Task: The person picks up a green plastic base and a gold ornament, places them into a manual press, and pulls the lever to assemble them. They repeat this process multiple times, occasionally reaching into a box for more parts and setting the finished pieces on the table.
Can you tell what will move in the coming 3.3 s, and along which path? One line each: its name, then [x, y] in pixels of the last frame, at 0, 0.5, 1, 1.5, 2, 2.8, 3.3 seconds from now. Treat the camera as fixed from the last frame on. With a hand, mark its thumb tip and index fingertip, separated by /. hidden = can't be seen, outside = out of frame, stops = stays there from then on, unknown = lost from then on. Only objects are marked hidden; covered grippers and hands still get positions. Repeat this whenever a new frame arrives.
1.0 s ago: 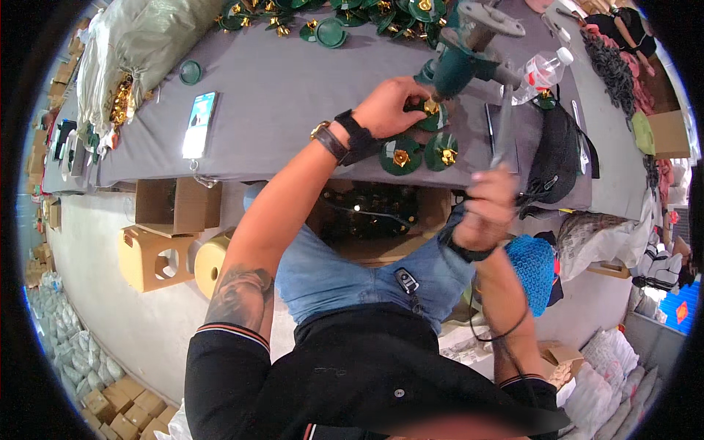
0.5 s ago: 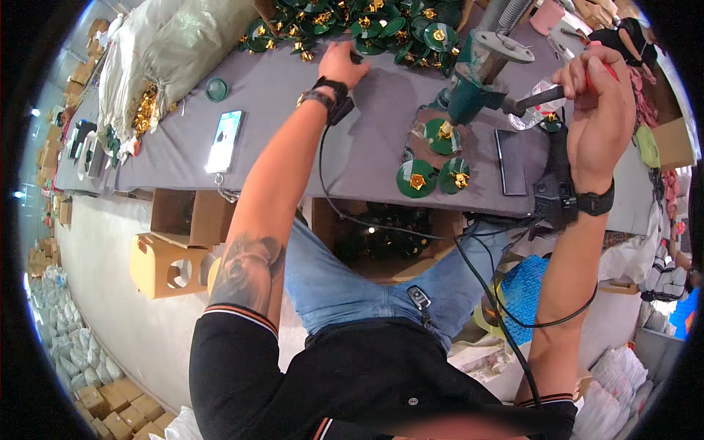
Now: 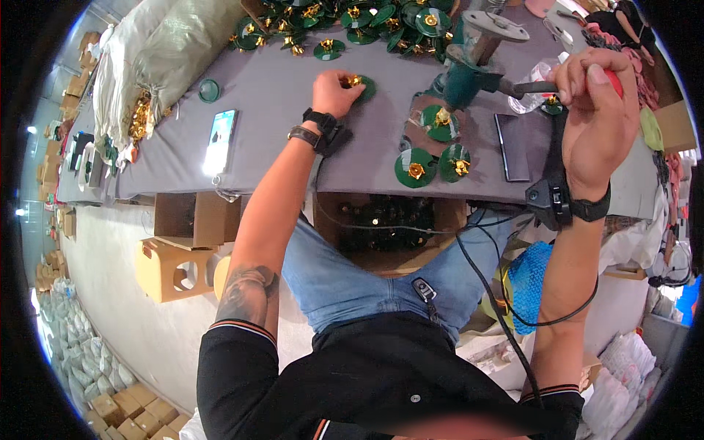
metal press lever with red grip: [543, 88] [548, 84] [534, 55] [542, 62] [536, 60] [542, 101] [531, 58]
green base with gold ornament: [440, 122] [440, 122] [446, 142] [446, 154] [439, 168] [439, 168] hidden
green base with gold ornament: [357, 87] [424, 90] [439, 113] [447, 122] [444, 124] [444, 123] [426, 158]
left hand: [369, 82]/[359, 71] [435, 98]/[431, 86] [445, 117]/[440, 105] [449, 118]/[439, 105] [450, 126]/[434, 108] [449, 130]/[441, 112] [431, 166]/[430, 150]
right hand: [600, 71]/[587, 56] [594, 52]/[583, 43] outside outside outside [553, 114]/[566, 104] [550, 56]/[564, 40]

